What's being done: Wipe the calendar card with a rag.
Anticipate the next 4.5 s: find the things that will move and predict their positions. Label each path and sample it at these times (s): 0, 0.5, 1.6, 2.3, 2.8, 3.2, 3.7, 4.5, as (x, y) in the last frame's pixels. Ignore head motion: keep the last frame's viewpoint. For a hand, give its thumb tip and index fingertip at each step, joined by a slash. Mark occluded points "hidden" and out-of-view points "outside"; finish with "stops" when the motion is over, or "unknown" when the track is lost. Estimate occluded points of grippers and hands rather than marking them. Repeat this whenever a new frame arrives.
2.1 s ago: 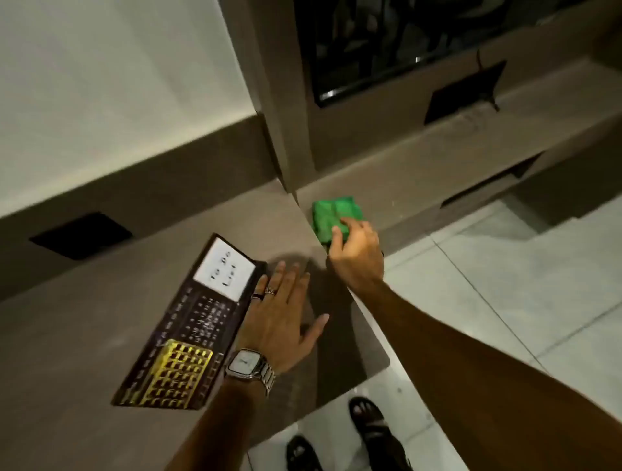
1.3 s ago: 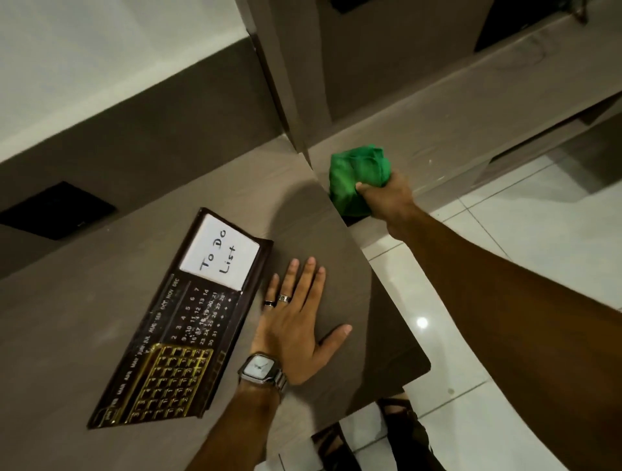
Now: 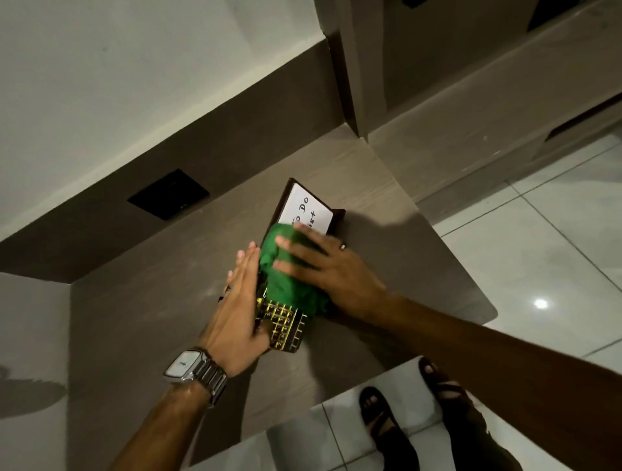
green rag: (292, 269) (322, 282) (299, 291) (313, 202) (345, 205) (333, 251) (341, 237) (330, 278)
right hand: (312, 292)/(277, 256) (335, 305)/(310, 268) (314, 309)/(281, 283) (316, 217)/(301, 192) (359, 214)/(352, 183) (344, 270)/(329, 255) (343, 267)/(330, 247) (319, 302)/(316, 292)

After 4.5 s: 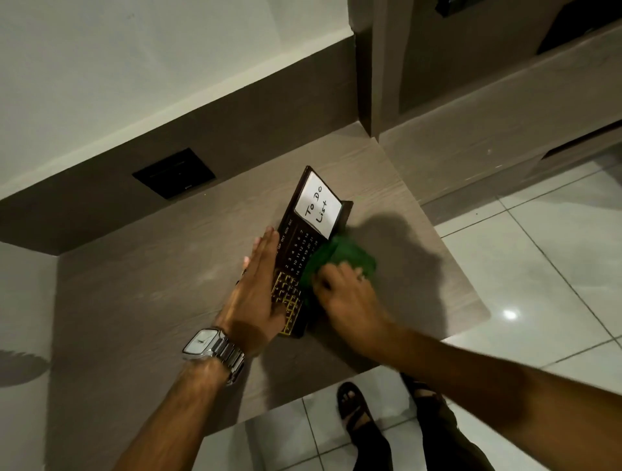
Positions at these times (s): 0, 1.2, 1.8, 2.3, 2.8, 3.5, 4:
green rag: (336, 271) (314, 341) (287, 293) (300, 262) (320, 293) (320, 292) (307, 316)
left hand: (282, 303)/(271, 229) (280, 300)/(269, 226) (303, 310)/(290, 268) (274, 314)/(269, 256) (275, 320)/(270, 249) (277, 261)/(270, 264) (273, 316)/(266, 246)
right hand: (324, 293)/(322, 283) (298, 376)/(287, 356) (307, 319)/(280, 276) (325, 282)/(288, 253) (337, 314)/(303, 286) (344, 303)/(307, 279) (332, 330)/(296, 308)

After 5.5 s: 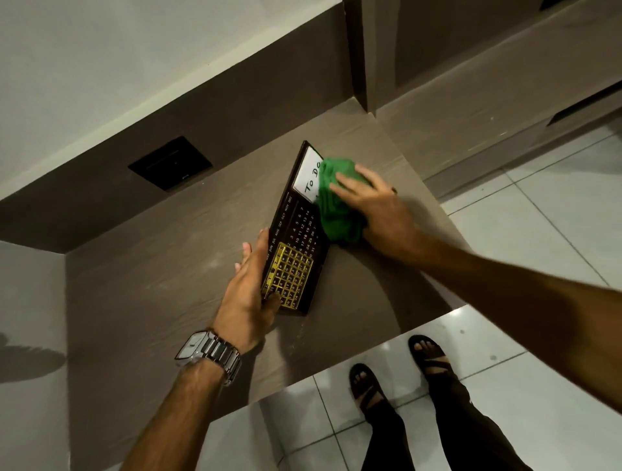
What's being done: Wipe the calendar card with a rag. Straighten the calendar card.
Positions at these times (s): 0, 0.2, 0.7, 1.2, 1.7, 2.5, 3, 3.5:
green rag: (341, 200) (319, 261) (308, 332) (417, 166) (418, 130) (418, 137) stops
brown desk calendar with to-do card: (301, 230) (301, 230) (301, 230) (301, 230) (301, 230) (301, 230) (285, 242) (249, 240)
left hand: (278, 296)/(267, 227) (276, 299)/(265, 230) (280, 294)/(264, 222) (326, 230)/(288, 173) (421, 243)/(395, 206) (313, 213)/(289, 175) (206, 284)/(213, 289) (156, 251)/(160, 252)
right hand: (368, 218)/(337, 180) (332, 288)/(311, 245) (327, 353)/(293, 325) (434, 178)/(422, 160) (430, 151)/(425, 116) (330, 154)/(290, 131) (316, 161)/(307, 159) (299, 172)/(296, 171)

